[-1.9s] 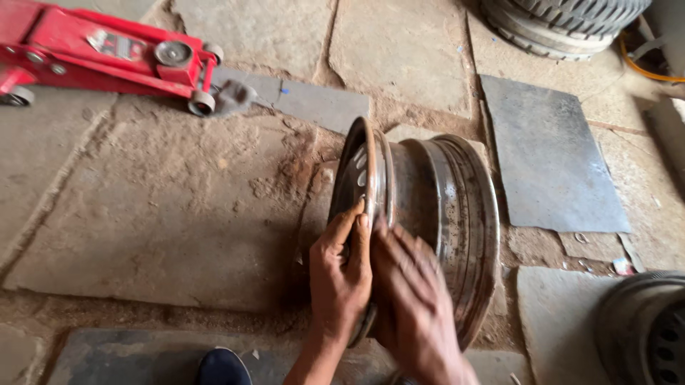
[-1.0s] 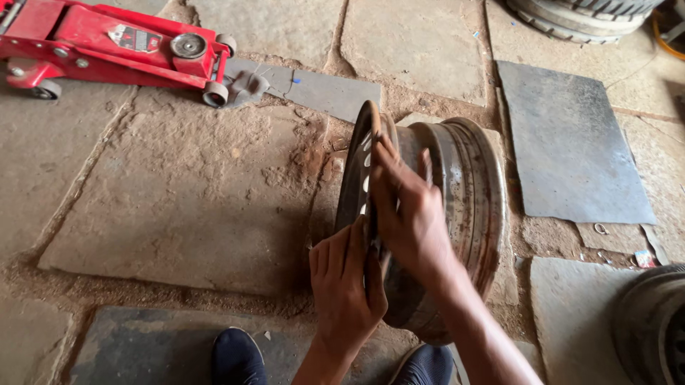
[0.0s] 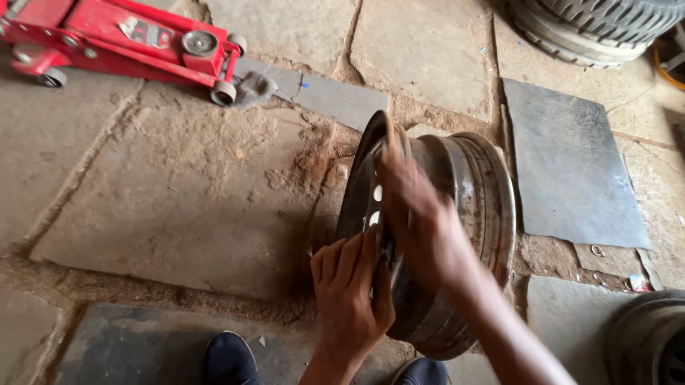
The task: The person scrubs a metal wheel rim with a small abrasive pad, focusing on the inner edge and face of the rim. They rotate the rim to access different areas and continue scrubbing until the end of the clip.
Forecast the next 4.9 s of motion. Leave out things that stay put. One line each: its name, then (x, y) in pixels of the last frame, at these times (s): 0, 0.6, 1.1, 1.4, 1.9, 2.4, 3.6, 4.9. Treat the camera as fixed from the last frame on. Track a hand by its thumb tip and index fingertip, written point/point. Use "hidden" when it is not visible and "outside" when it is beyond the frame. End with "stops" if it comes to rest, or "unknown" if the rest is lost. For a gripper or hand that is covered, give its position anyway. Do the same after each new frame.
rusty metal wheel rim: (425, 233) (431, 216) (441, 218) (436, 226) (435, 222) (437, 213) (445, 212) (446, 201)
small brown abrasive pad: (382, 153) (395, 201) (398, 197) (397, 123) (397, 151) (398, 197) (404, 123) (411, 195)
left hand: (383, 262)/(370, 228) (384, 264)/(371, 229) (392, 266)/(374, 231) (386, 261)/(374, 227) (389, 247)/(376, 214) (395, 238)/(378, 204) (383, 240)/(375, 210) (390, 234)/(391, 203)
right hand: (396, 201)/(382, 173) (412, 256)/(400, 216) (396, 245)/(403, 200) (402, 157)/(398, 123) (390, 191)/(377, 148) (403, 246)/(399, 205) (407, 137)/(397, 146) (407, 247)/(408, 214)

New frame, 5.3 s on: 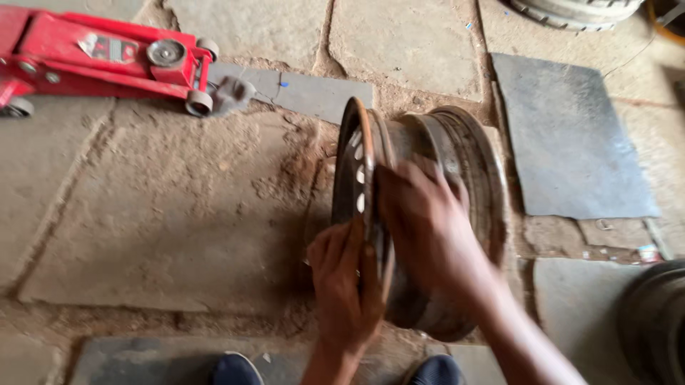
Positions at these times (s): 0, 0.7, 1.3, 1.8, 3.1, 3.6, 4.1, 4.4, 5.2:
small brown abrasive pad: (379, 171) (376, 121) (377, 136) hidden hidden (381, 211) (380, 231) (376, 224) (371, 119)
left hand: (366, 246)/(362, 218) (366, 260)/(362, 230) (368, 245)/(364, 214) (371, 238)/(364, 210) (371, 230)/(367, 203) (371, 231)/(367, 201) (365, 236)/(364, 203) (359, 237)/(359, 203) (365, 259)/(359, 227)
right hand: (380, 202)/(370, 177) (389, 157)/(372, 146) (385, 168)/(369, 146) (383, 180)/(372, 158) (392, 170)/(383, 153) (392, 223)/(383, 213) (392, 261)/(386, 226) (384, 246)/(386, 231) (373, 119)/(372, 119)

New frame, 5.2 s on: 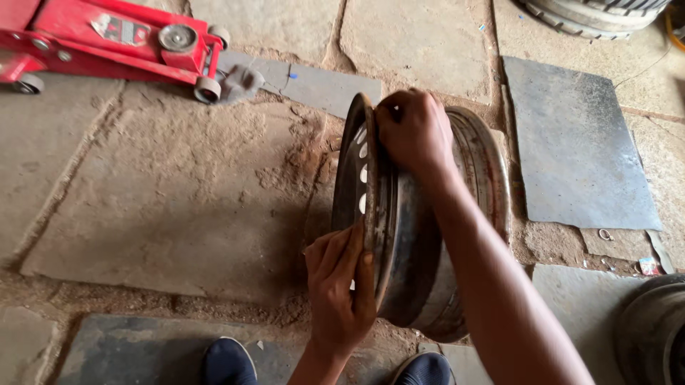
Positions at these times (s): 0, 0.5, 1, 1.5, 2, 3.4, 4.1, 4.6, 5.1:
rusty metal wheel rim: (418, 217) (418, 215) (413, 215) (412, 217) (413, 220) (410, 207) (422, 222) (421, 234) (420, 237)
small brown abrasive pad: (380, 113) hidden hidden hidden hidden (382, 237) (378, 163) (374, 153) (373, 136)
left hand: (363, 250)/(360, 218) (370, 248)/(364, 216) (368, 242)/(362, 213) (364, 249)/(362, 218) (365, 252)/(363, 220) (368, 254)/(362, 239) (364, 287)/(357, 252) (365, 291)/(357, 242) (366, 286)/(354, 242)
right hand: (381, 113)/(380, 113) (380, 106)/(389, 116) (391, 136)/(397, 148) (388, 137)/(387, 147) (384, 139)/(377, 145) (392, 257)/(390, 237) (381, 169)/(375, 159) (381, 167)/(376, 155) (374, 146)/(370, 143)

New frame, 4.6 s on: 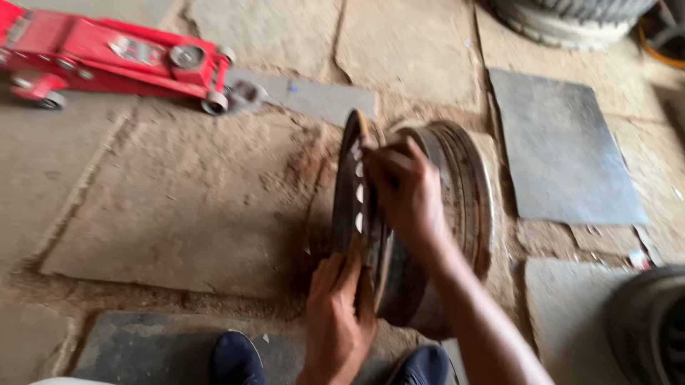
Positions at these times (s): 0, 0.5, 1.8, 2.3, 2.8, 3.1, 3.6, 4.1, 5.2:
small brown abrasive pad: (366, 152) (365, 137) (358, 170) (366, 151) (364, 149) (365, 184) (370, 211) (372, 208) (477, 210)
left hand: (363, 277)/(354, 233) (364, 272)/(352, 233) (367, 268)/(353, 235) (360, 283)/(354, 241) (363, 277)/(353, 242) (363, 273)/(354, 236) (362, 278)/(352, 241) (359, 284)/(352, 241) (373, 170)/(367, 211)
right hand: (373, 164)/(368, 154) (366, 146)/(363, 144) (371, 194)/(364, 178) (370, 165)/(361, 152) (365, 156)/(358, 143) (378, 207)/(363, 198) (380, 238)/(370, 217) (372, 222)/(368, 206) (494, 227)/(492, 210)

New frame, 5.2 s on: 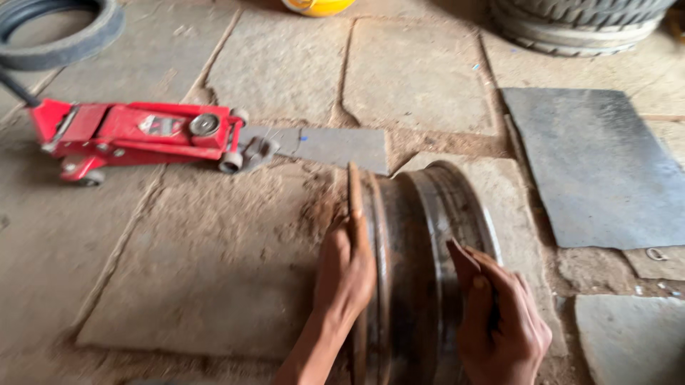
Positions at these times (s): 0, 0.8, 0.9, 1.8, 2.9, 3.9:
rusty metal wheel rim: (420, 273) (424, 292) (425, 296) (409, 299) (391, 268) (388, 265)
small brown abrasive pad: (460, 257) (434, 307) (410, 287) (356, 203) (362, 265) (367, 274)
left hand: (360, 220)/(361, 259) (365, 285)/(360, 280) (359, 293)/(343, 268) (347, 324)/(338, 284) (340, 281)/(345, 253) (335, 268)/(338, 241)
right hand: (480, 274)/(476, 255) (455, 334)/(459, 304) (438, 314)/(446, 281) (365, 236)/(359, 216) (369, 312)/(363, 283) (372, 302)/(371, 274)

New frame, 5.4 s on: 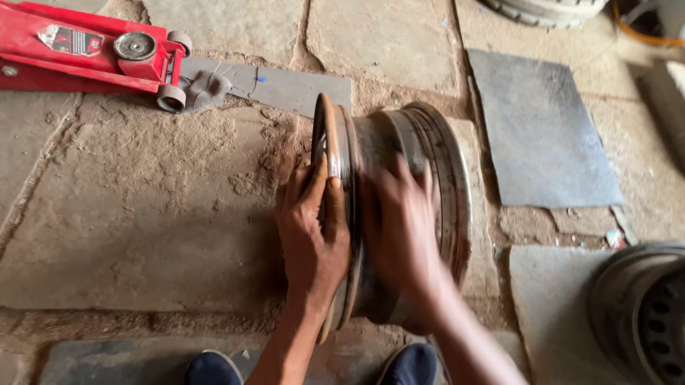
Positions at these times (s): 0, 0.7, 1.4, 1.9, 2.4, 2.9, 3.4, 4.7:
rusty metal wheel rim: (390, 214) (403, 210) (394, 201) (394, 195) (389, 196) (391, 199) (389, 196) (432, 166)
small brown abrasive pad: (365, 173) hidden hidden (365, 155) hidden hidden hidden hidden
left hand: (332, 183)/(328, 163) (339, 181)/(333, 161) (338, 142)/(320, 118) (344, 122)/(328, 108) (343, 114)/(326, 103) (345, 125)/(326, 105) (345, 122)/(324, 110) (426, 85)/(419, 71)
right hand: (372, 192)/(361, 178) (367, 163)/(367, 159) (362, 150)/(360, 151) (368, 189)/(370, 169) (377, 179)/(361, 148) (383, 189)/(378, 135) (380, 211)/(379, 167) (399, 177)/(432, 143)

